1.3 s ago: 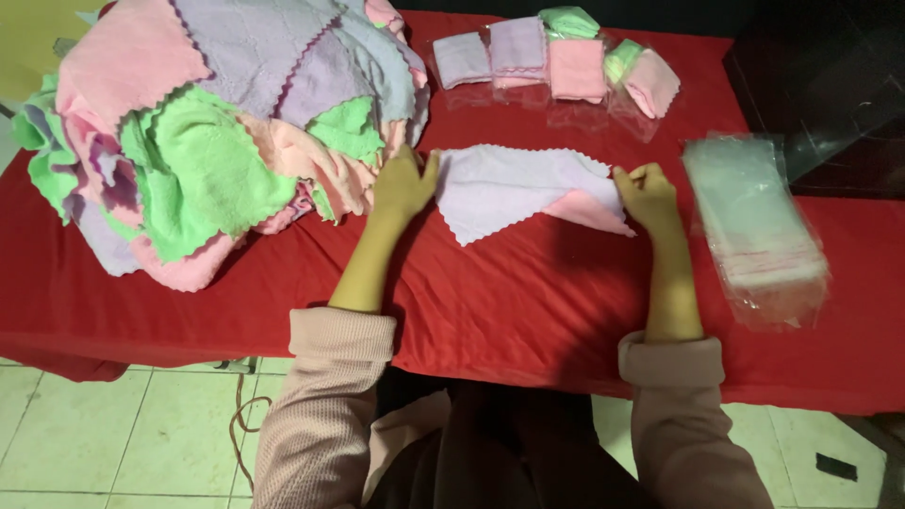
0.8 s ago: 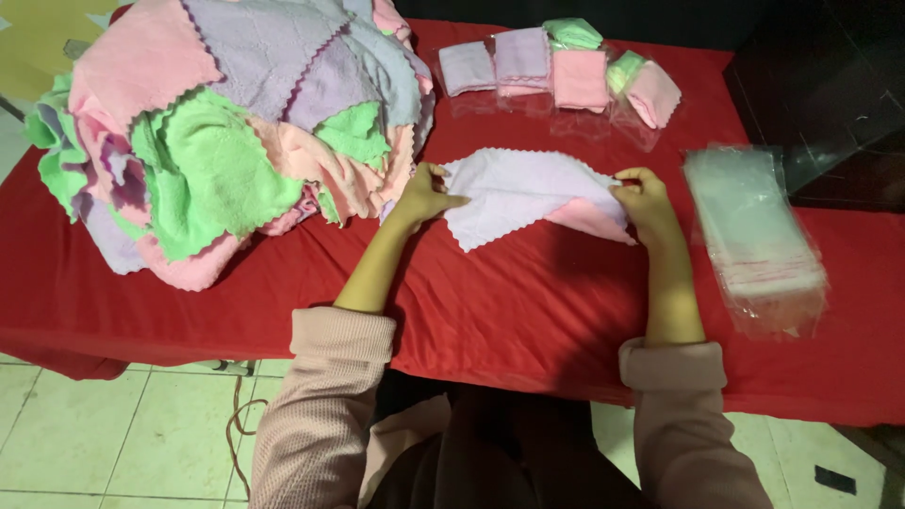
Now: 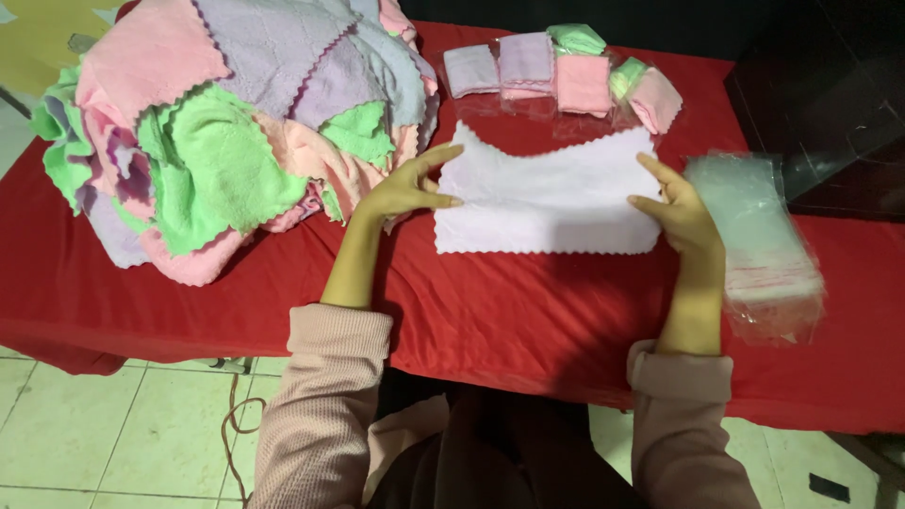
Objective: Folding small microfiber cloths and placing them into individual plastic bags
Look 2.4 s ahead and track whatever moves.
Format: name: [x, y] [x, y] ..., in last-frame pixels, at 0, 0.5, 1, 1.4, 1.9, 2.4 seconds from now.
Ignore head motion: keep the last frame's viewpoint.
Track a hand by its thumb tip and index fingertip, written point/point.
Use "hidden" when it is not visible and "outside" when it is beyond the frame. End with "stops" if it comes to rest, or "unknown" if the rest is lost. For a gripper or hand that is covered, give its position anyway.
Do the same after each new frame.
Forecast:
lavender and pink microfiber cloth: [546, 198] [536, 214] [525, 215] [519, 219] [546, 226] [550, 226]
left hand: [453, 208]/[459, 153] [455, 227]/[444, 169] [442, 226]/[437, 167] [438, 231]/[436, 165] [503, 212]/[498, 172] [490, 261]/[488, 228]
right hand: [632, 202]/[644, 156] [610, 223]/[630, 198] [549, 214]/[541, 195] [529, 200]/[516, 189] [532, 192]/[529, 182] [519, 219]/[518, 190]

